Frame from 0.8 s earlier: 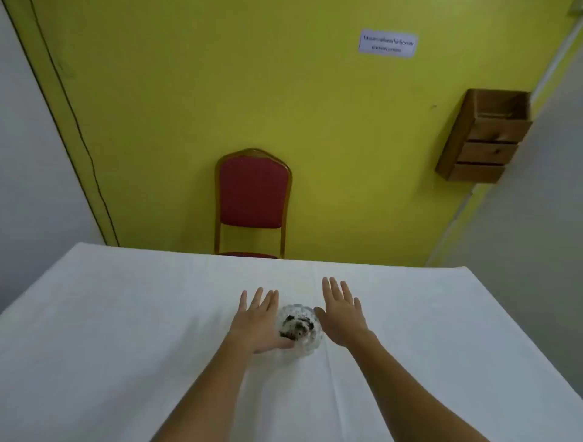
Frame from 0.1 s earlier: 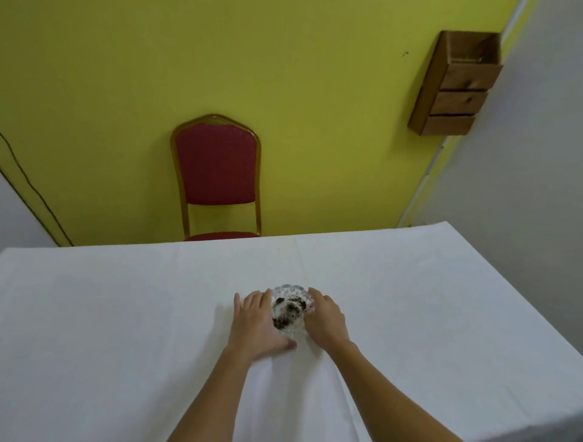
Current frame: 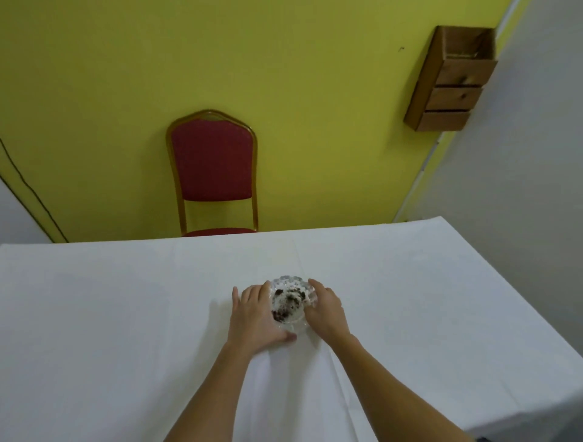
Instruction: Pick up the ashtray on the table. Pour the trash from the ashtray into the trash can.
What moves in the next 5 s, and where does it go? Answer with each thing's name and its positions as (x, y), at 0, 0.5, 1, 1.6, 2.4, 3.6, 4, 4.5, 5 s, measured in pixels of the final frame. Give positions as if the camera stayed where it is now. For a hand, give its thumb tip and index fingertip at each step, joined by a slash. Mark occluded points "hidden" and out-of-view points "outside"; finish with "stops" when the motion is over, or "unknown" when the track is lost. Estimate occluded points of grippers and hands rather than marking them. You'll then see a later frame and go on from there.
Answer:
clear cut-glass ashtray: (291, 302) (422, 266) outside outside outside (534, 391) (523, 383) (523, 380) (521, 385)
left hand: (299, 333)/(268, 277) (414, 304)/(390, 227) outside outside (582, 395)/(564, 362) (493, 407)/(477, 380) (483, 411)/(472, 373) (486, 411)/(475, 369) (488, 413)/(476, 370)
right hand: (311, 306)/(308, 281) (432, 308)/(437, 243) outside outside outside (544, 403)/(540, 379) (533, 396)/(525, 374) (528, 395)/(520, 375) (524, 398)/(517, 382)

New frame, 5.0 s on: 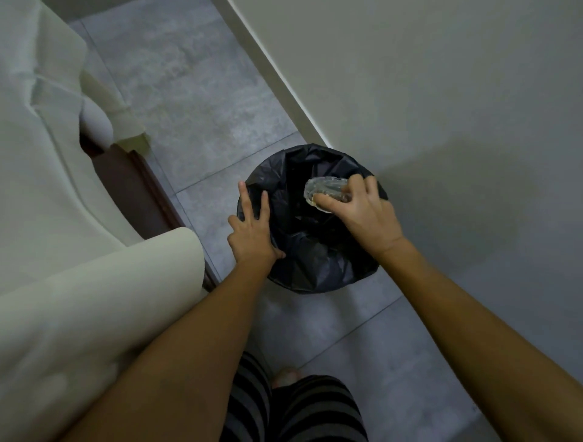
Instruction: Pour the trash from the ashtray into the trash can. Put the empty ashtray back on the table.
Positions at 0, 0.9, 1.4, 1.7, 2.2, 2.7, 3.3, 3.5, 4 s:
clear cut-glass ashtray: (329, 193) (367, 202) (550, 170) hidden hidden hidden hidden hidden hidden
left hand: (288, 254)/(264, 188) (324, 236)/(285, 183) (516, 293)/(434, 106) unknown
right hand: (339, 212)/(317, 191) (367, 204)/(391, 178) outside unknown

